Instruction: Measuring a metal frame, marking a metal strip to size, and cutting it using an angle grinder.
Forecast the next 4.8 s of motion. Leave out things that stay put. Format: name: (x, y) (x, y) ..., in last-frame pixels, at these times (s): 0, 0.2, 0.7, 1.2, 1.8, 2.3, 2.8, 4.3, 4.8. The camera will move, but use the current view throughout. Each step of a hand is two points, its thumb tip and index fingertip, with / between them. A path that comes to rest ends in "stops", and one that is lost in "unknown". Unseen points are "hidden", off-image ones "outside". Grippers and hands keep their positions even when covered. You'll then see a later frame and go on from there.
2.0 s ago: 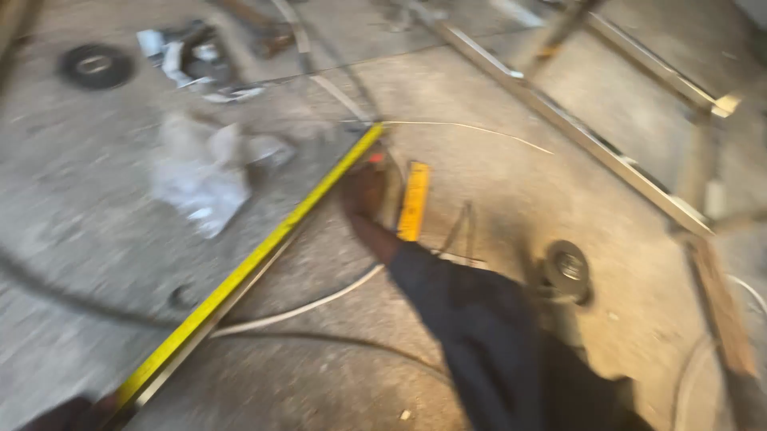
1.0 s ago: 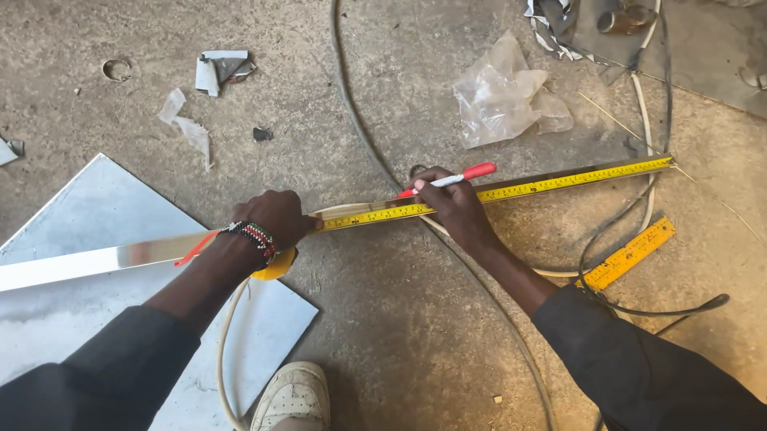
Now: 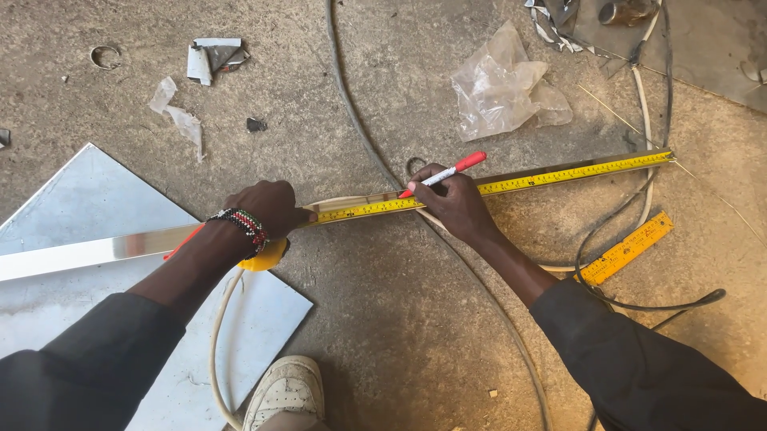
yellow tape measure: (265, 254) (264, 253) (263, 253) (261, 252) (262, 254) (302, 281) (301, 309) (342, 336) (372, 327)
red marker pen: (442, 176) (442, 174) (441, 175) (440, 173) (442, 174) (431, 199) (448, 199) (418, 295) (591, 335)
left hand: (310, 215)/(289, 218) (311, 215)/(291, 217) (310, 215)/(290, 217) (309, 215)/(291, 216) (310, 216)/(292, 217) (372, 246)/(362, 257) (370, 286)/(364, 268) (394, 312)/(375, 279) (386, 288)/(401, 272)
right hand: (412, 188)/(411, 187) (412, 187)/(411, 186) (413, 191)/(412, 188) (412, 191)/(412, 188) (414, 187)/(412, 186) (420, 195)/(405, 183) (452, 206)/(456, 198) (399, 288)/(412, 274) (585, 325)/(589, 316)

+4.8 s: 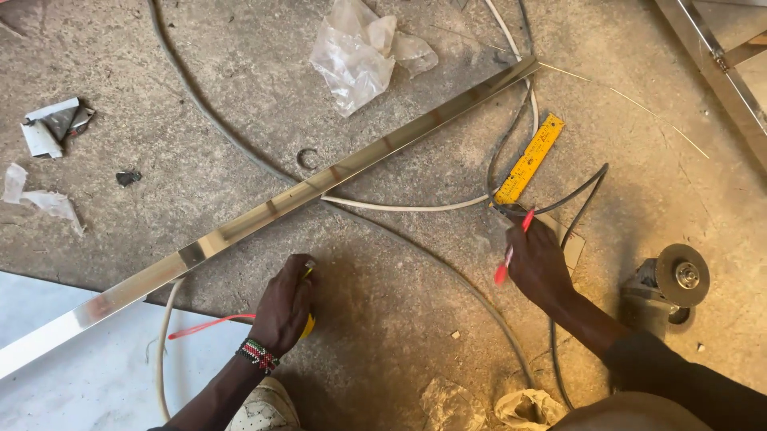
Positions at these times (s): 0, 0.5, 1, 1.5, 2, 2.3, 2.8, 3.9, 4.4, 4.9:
shiny square metal tube: (254, 219) (254, 219) (240, 228) (209, 242) (205, 248) (202, 250) (203, 250) (203, 249) (198, 251) (200, 266)
yellow tape measure: (306, 323) (296, 323) (287, 322) stops
red marker pen: (513, 249) (471, 313) (359, 203) (313, 206) (365, 141) (327, 171) (305, 192) (308, 192) (325, 164) (336, 172)
yellow try square with black handle: (524, 170) (468, 250) (331, 144) (261, 158) (264, 169) (264, 172) (265, 170) (265, 170) (266, 176) (263, 189)
left hand: (304, 282)/(317, 262) (323, 304)/(338, 265) (226, 254)/(218, 234) (276, 243)/(266, 202) (270, 252)/(275, 221) (266, 255)/(270, 221) (270, 252)/(273, 218) (272, 253)/(274, 218) (265, 258)/(269, 220) (271, 268)/(274, 234)
right hand: (507, 243)/(505, 233) (457, 309)/(467, 306) (343, 231)/(345, 201) (287, 217)/(307, 196) (337, 136)/(327, 143) (305, 177)/(305, 167) (296, 201)/(284, 189) (293, 198)/(285, 194) (330, 194)/(316, 174) (337, 193)/(337, 192)

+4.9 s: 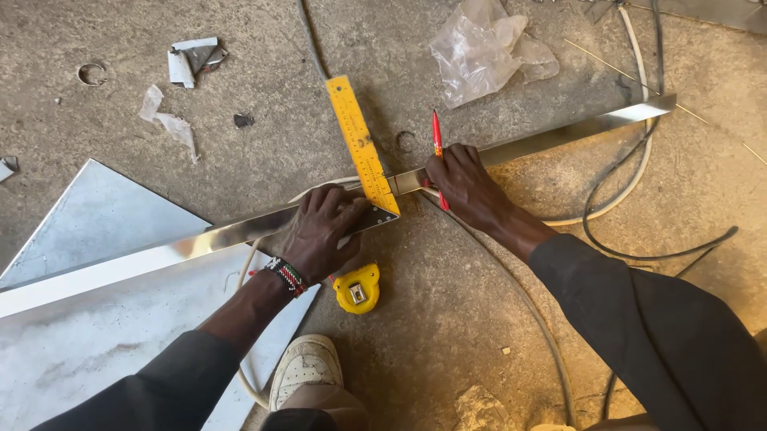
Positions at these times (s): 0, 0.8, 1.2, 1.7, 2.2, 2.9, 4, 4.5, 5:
shiny square metal tube: (288, 217) (304, 225) (306, 227) (304, 227) (304, 228) (305, 240) (301, 231) (304, 233) (293, 220)
red marker pen: (440, 159) (486, 155) (453, 179) (440, 211) (447, 153) (460, 160) (436, 205) (463, 157) (459, 127)
left hand: (357, 236)/(369, 205) (362, 239)/(383, 201) (363, 237)/(384, 200) (364, 237)/(384, 201) (358, 242)/(379, 206) (374, 251)/(379, 222) (373, 237)/(384, 203) (367, 246)/(379, 211) (365, 237)/(375, 206)
right hand: (434, 181)/(435, 179) (459, 146)/(451, 143) (440, 181)/(438, 173) (430, 209)/(432, 214) (443, 192)/(439, 172) (445, 188)/(453, 182) (421, 207)/(421, 207) (456, 187)/(452, 168) (445, 185)/(455, 155)

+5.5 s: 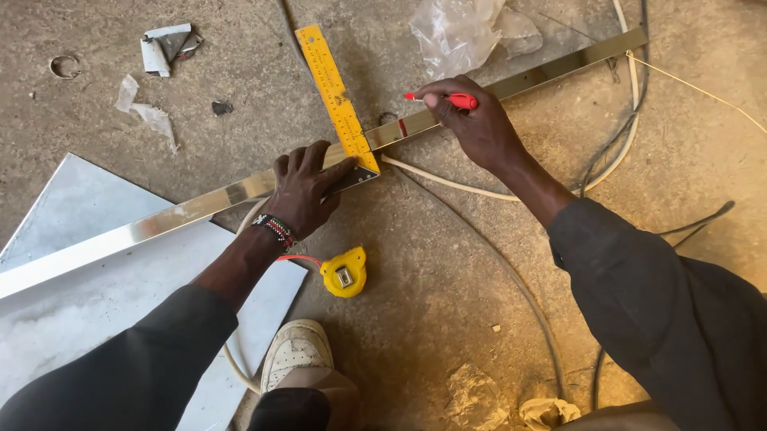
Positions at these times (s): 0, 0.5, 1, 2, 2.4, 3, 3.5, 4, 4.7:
shiny square metal tube: (271, 181) (270, 181) (270, 180) (336, 194) stops
red marker pen: (441, 98) (400, 132) (405, 149) (394, 94) (329, 118) (358, 121) (370, 134) (364, 131) (311, 130)
yellow try square with black handle: (340, 110) (341, 111) (340, 110) (261, 74) (248, 97) stops
left hand: (335, 192)/(356, 158) (340, 195)/(357, 156) (339, 195)/(356, 157) (315, 149)/(288, 105) (353, 118)/(356, 129) (337, 141)/(345, 132) (344, 159)/(347, 146) (352, 155)/(351, 141) (439, 271)/(459, 272)
right hand: (427, 98)/(416, 98) (400, 141)/(393, 130) (401, 143)/(401, 149) (411, 136)/(409, 87) (373, 154)/(367, 166) (410, 88)/(410, 73) (408, 119)/(394, 110) (409, 141)/(413, 106) (687, 373)/(694, 391)

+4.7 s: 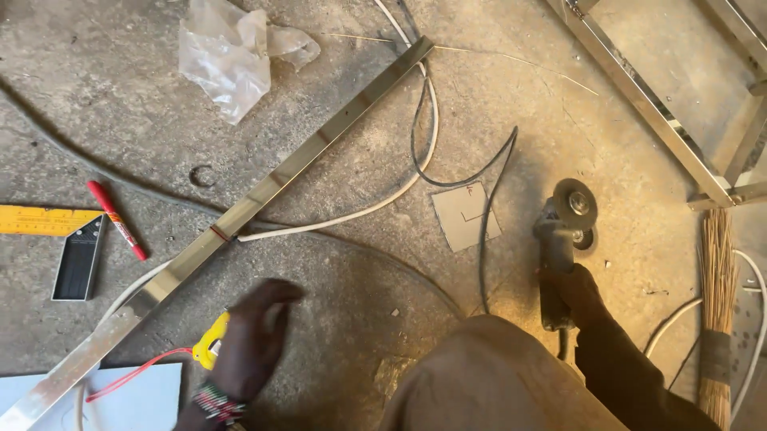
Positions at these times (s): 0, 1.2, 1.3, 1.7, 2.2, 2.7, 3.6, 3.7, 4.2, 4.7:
shiny square metal tube: (180, 268) (180, 268) (180, 268) (180, 268) (192, 310) (231, 306) stops
angle grinder with cutting disc: (556, 254) (391, 179) (383, 180) (410, 188) (397, 259) (389, 263) (378, 264) (379, 264) (368, 258) (372, 253)
left hand: (286, 306)/(305, 298) (390, 299)/(366, 239) (370, 303)/(362, 241) (206, 314)/(160, 284) (173, 327)/(163, 318) (235, 329)/(214, 306) (234, 323)/(223, 296) (234, 324)/(222, 295) (233, 322)/(222, 295) (226, 322)/(218, 294)
right hand: (539, 274)/(551, 285) (380, 179)/(374, 178) (369, 181)/(366, 176) (398, 197)/(393, 181) (376, 275)/(381, 190) (364, 288)/(373, 197) (355, 297)/(365, 204) (355, 296)/(365, 203) (340, 294)/(352, 196) (347, 285)/(356, 189)

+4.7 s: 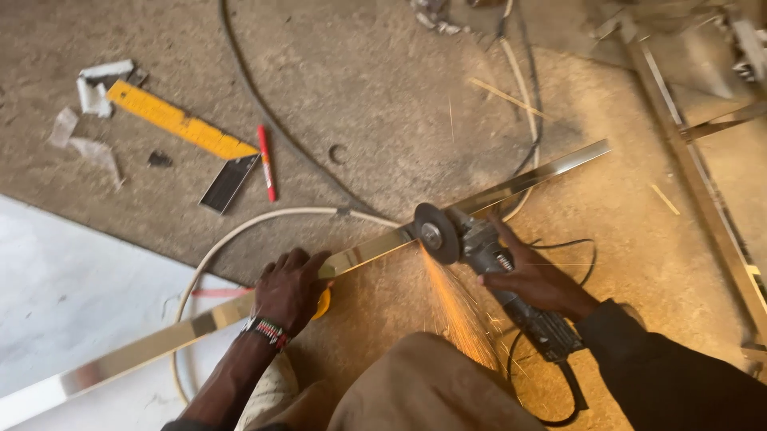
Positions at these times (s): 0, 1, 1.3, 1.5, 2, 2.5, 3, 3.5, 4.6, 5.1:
angle grinder with cutting disc: (494, 266) (496, 273) (492, 270) (492, 266) (487, 258) (484, 257) (482, 254) (507, 278) (491, 273) (486, 262)
left hand: (330, 277)/(329, 253) (329, 281)/(328, 254) (332, 280)/(329, 254) (332, 279)/(329, 254) (336, 278)/(330, 254) (337, 278)/(330, 252) (327, 280)/(322, 256) (297, 296)/(301, 279) (295, 304)/(303, 283) (294, 303)/(303, 284)
right hand: (473, 282)/(491, 211) (474, 289)/(495, 220) (468, 286)/(489, 218) (466, 283)/(488, 214) (463, 276)/(485, 207) (461, 274)/(482, 205) (456, 269)/(482, 199) (483, 297)/(508, 224) (463, 288)/(485, 219) (458, 277)/(482, 208)

